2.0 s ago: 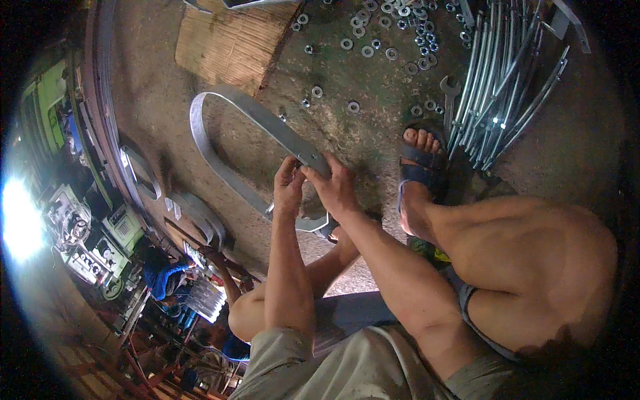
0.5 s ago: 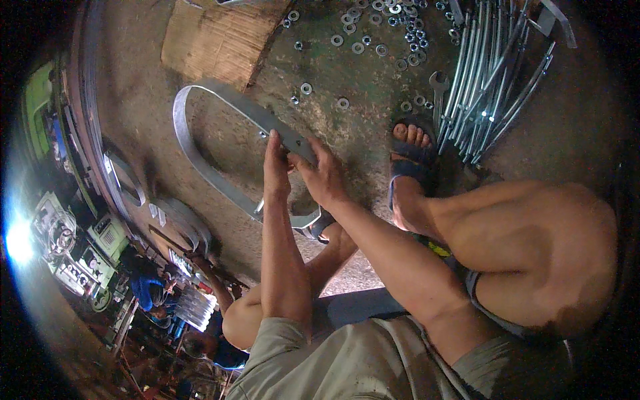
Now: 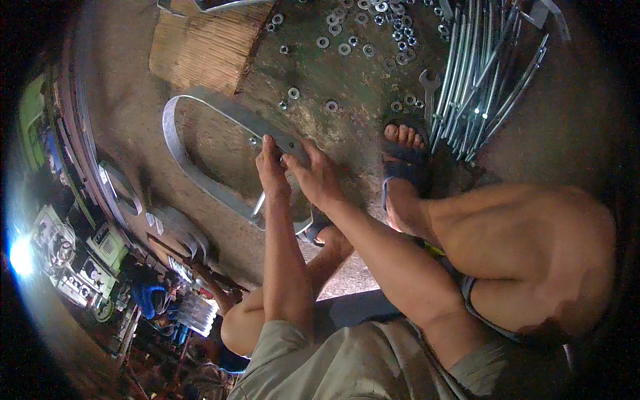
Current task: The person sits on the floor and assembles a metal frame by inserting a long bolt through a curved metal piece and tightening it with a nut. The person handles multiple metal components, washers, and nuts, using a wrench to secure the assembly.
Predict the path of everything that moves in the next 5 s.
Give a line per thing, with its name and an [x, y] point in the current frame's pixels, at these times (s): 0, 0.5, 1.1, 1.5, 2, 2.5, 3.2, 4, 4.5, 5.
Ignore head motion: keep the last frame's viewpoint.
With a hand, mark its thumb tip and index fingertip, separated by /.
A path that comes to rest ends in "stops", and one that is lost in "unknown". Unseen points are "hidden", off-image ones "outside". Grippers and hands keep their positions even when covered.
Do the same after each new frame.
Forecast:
curved metal strap frame with cross bolt: [238, 116] [229, 120] [222, 125] [216, 130] [220, 139] [228, 135] [227, 133] [234, 130] [233, 130] [206, 131]
left hand: [264, 137]/[286, 140] [250, 140]/[271, 138] [240, 150]/[261, 143] [237, 156]/[256, 145] [247, 173]/[255, 155] [275, 179]/[272, 165] [271, 177]/[266, 172] [278, 175]/[279, 176] [281, 172]/[283, 173] [264, 157]/[265, 154]
right hand: [288, 156]/[301, 141] [275, 154]/[289, 140] [264, 162]/[284, 153] [259, 170]/[282, 161] [258, 183]/[278, 166] [267, 181]/[285, 163] [264, 178]/[283, 161] [274, 176]/[279, 157] [273, 169]/[280, 149] [247, 162]/[251, 148]

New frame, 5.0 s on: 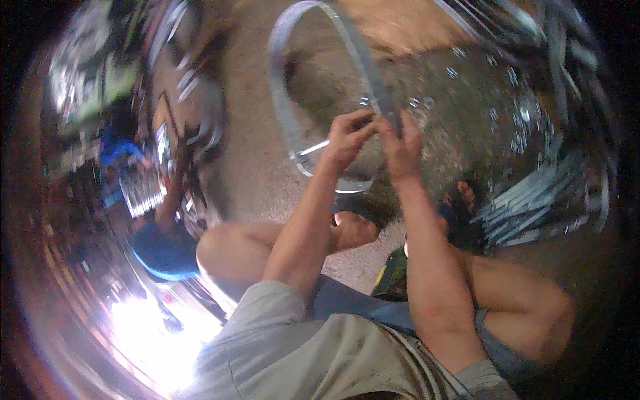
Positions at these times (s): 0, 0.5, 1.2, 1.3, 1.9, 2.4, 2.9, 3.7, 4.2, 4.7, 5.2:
curved metal strap frame with cross bolt: [360, 65] [287, 93] [246, 146] [251, 144] [257, 165] [255, 158] [255, 161] [259, 162] [257, 162] [271, 144] [272, 150]
left hand: [379, 125]/[378, 123] [365, 146]/[374, 128] [278, 172]/[312, 139] [295, 170]/[330, 135] [286, 170]/[322, 140] [282, 170]/[322, 143] [272, 169]/[305, 146] [279, 178]/[318, 153] [274, 177]/[314, 156] [328, 178]/[338, 151] [331, 185]/[343, 159]
right hand: [380, 118]/[381, 111] [320, 155]/[341, 126] [296, 207]/[302, 171] [308, 210]/[306, 168] [311, 219]/[305, 166] [308, 211]/[316, 163] [303, 214]/[318, 180] [301, 229]/[313, 174] [305, 221]/[316, 187] [311, 206]/[321, 179] [304, 215]/[320, 185]

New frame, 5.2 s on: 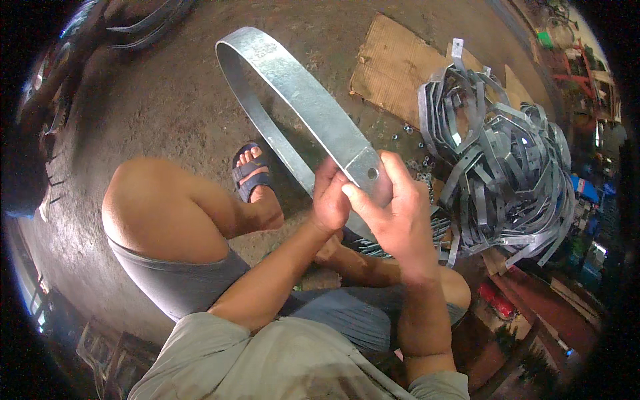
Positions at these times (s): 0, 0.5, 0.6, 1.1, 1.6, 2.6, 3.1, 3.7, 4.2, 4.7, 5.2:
curved metal strap frame with cross bolt: [312, 104] [314, 103] [316, 102] [315, 104] [315, 105] [323, 101] [319, 103] [321, 102] [319, 103] [324, 103] [335, 93]
left hand: [347, 169]/[361, 154] [358, 182]/[360, 153] [370, 186]/[370, 158] [365, 179]/[361, 160] [357, 184]/[360, 159] [324, 145]/[359, 139] [365, 157]/[369, 142] [365, 151]/[374, 145] [367, 153]/[375, 150] [374, 151]/[377, 159] [385, 142]/[385, 155]
right hand: [350, 186]/[373, 168] [353, 181]/[375, 160] [357, 179]/[377, 160] [353, 183]/[376, 171] [352, 184]/[376, 170] [361, 179]/[384, 159] [358, 190]/[380, 157] [391, 158]/[389, 161] [396, 128]/[392, 127] [393, 131]/[392, 146] [403, 117]/[401, 128]

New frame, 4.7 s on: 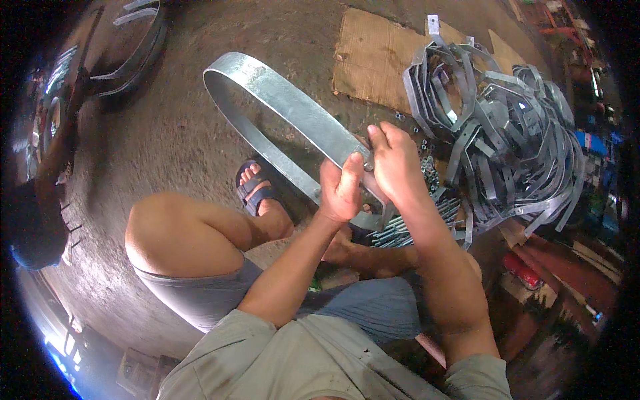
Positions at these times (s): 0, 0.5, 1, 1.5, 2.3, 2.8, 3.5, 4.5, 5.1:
curved metal strap frame with cross bolt: [300, 115] [311, 102] [314, 98] [313, 100] [326, 133] [322, 144] [320, 129] [350, 102] [338, 140]
left hand: [354, 153]/[362, 158] [366, 140]/[370, 152] [372, 141]/[378, 146] [365, 137]/[369, 144] [356, 150]/[359, 140] [334, 153]/[332, 136] [353, 154]/[358, 149] [393, 143]/[384, 130] [319, 188]/[303, 185]
right hand: [374, 127]/[377, 141] [383, 111]/[384, 120] [386, 117]/[387, 127] [378, 117]/[378, 118] [394, 116]/[391, 117] [357, 168]/[363, 161] [382, 144]/[380, 149] [399, 140]/[401, 131] [420, 103]/[414, 110]

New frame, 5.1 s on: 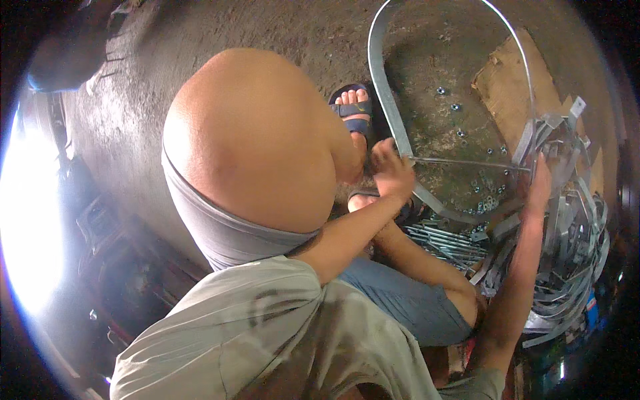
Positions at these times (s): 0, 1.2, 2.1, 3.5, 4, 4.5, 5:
curved metal strap frame with cross bolt: [455, 125] [452, 130] [447, 113] [455, 108] [496, 89] [491, 90] [493, 96]
left hand: [405, 154]/[391, 140] [410, 123]/[425, 112] [402, 141]/[402, 121] [394, 163]/[380, 155] [508, 121]/[515, 129] [497, 110]/[498, 127] [493, 106]/[503, 128]
right hand: [542, 156]/[530, 155] [540, 150]/[524, 160] [534, 148]/[518, 156] [545, 164]/[520, 172] [525, 172]/[499, 162] [482, 206]/[501, 180] [484, 197]/[505, 190]

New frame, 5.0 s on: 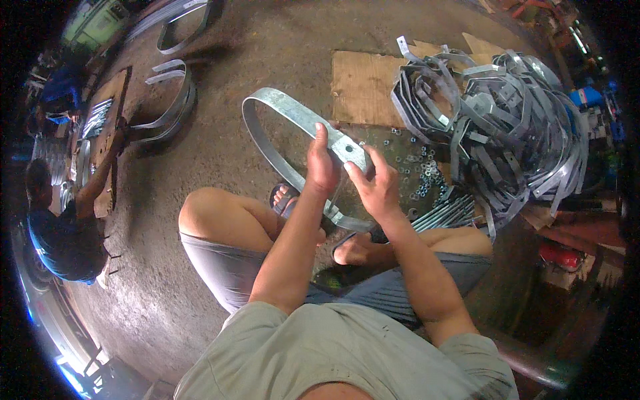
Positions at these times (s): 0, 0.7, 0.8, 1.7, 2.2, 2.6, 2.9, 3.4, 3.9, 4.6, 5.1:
curved metal strap frame with cross bolt: [305, 122] [316, 140] [315, 137] [308, 132] [311, 132] [312, 131] [312, 131] [314, 131] [315, 130] stops
left hand: [315, 125]/[337, 126] [298, 135]/[323, 132] [297, 130]/[323, 129] [321, 134]/[334, 137] [326, 138]/[337, 136] [321, 138]/[340, 138] [312, 136]/[340, 138] [321, 135]/[339, 140] [348, 145]/[338, 137] [350, 137]/[343, 136] [330, 130]/[344, 137]
right hand: [350, 164]/[363, 147] [333, 170]/[354, 152] [335, 170]/[354, 150] [342, 184]/[365, 156] [345, 183]/[367, 156] [345, 185]/[366, 154] [347, 183]/[366, 154] [349, 181]/[368, 153] [349, 179]/[367, 148] stops

